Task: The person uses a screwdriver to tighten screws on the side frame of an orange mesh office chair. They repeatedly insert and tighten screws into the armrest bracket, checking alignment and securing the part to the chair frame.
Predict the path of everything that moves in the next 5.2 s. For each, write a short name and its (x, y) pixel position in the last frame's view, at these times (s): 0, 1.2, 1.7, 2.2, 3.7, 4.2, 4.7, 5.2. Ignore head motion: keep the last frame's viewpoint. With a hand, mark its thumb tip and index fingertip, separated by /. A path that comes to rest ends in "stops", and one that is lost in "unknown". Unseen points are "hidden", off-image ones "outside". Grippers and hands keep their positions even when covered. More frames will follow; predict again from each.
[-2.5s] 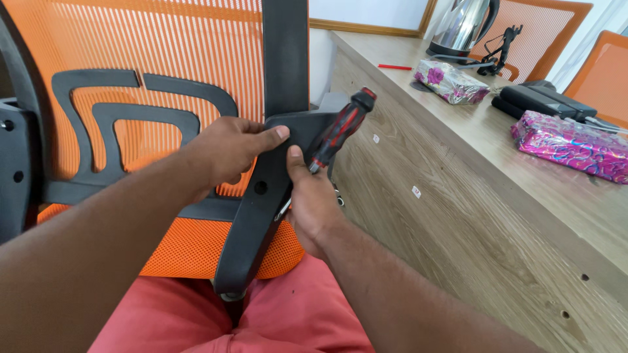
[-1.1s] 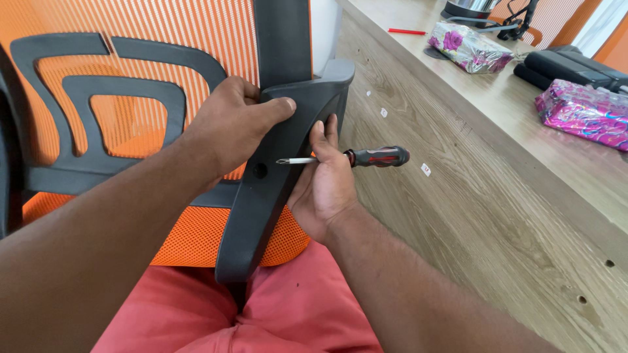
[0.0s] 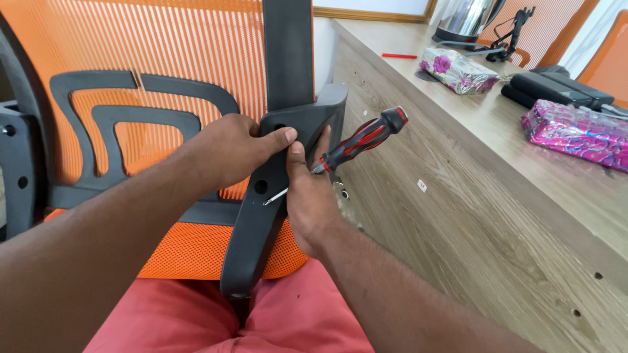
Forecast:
red and black screwdriver: (341, 154) (342, 163) (345, 157) (342, 155) (336, 155) (345, 171) (343, 176) (334, 165)
dark grey chair armrest: (272, 178) (272, 184) (261, 219) (261, 213) (266, 179) (271, 180) (270, 177) (279, 181)
left hand: (293, 134)/(253, 156) (277, 150)/(260, 142) (298, 145)/(273, 148) (293, 153)/(273, 159) (279, 137)/(270, 132) (279, 142)/(273, 144) (278, 133)/(254, 129) (289, 140)/(284, 131)
right hand: (297, 142)/(329, 130) (299, 146)/(331, 136) (298, 145)/(331, 146) (283, 155)/(328, 139) (291, 140)/(326, 134) (306, 146)/(322, 143) (310, 145)/(322, 143) (327, 143)/(291, 136)

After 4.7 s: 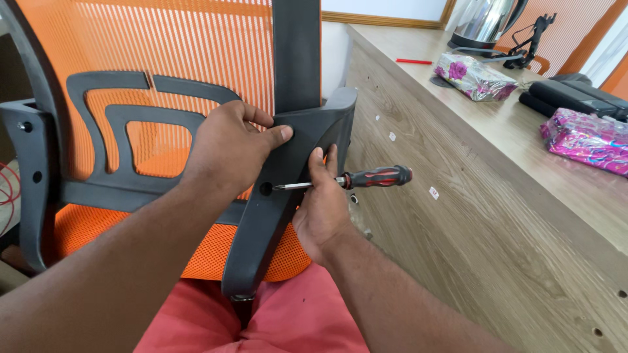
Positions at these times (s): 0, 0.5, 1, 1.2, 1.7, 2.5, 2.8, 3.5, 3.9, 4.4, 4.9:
red and black screwdriver: (351, 179) (342, 168) (339, 164) (348, 171) (334, 177) (333, 172) (329, 177) (330, 178) (334, 174) (332, 175) (325, 167)
dark grey chair armrest: (279, 178) (287, 182) (289, 188) (285, 192) (278, 190) (280, 188) (281, 190) (283, 191) (283, 191) (276, 192) (272, 190)
left hand: (287, 134)/(264, 130) (298, 142)/(294, 133) (296, 145)/(293, 140) (294, 145)/(290, 139) (287, 142)/(296, 146) (287, 141)/(295, 134) (286, 144)/(293, 147) (286, 147)/(284, 138) (289, 146)/(290, 140) (283, 144)/(288, 138) (276, 140)/(287, 135)
right hand: (319, 147)/(331, 145) (337, 145)/(301, 137) (339, 154)/(302, 140) (339, 154)/(298, 135) (329, 155)/(279, 158) (329, 155)/(277, 143) (329, 156)/(279, 157) (329, 156)/(280, 148) (327, 154)/(281, 146) (323, 148)/(268, 147) (329, 142)/(271, 143)

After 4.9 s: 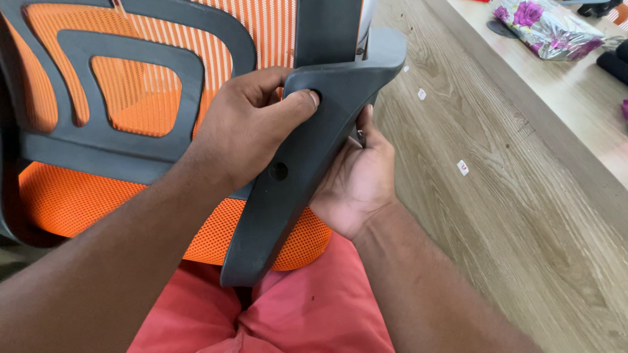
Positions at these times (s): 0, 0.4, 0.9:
red and black screwdriver: (361, 137) (373, 124) (362, 118)
right hand: (370, 106)/(298, 101) (369, 92)/(307, 77) (366, 83)/(299, 83)

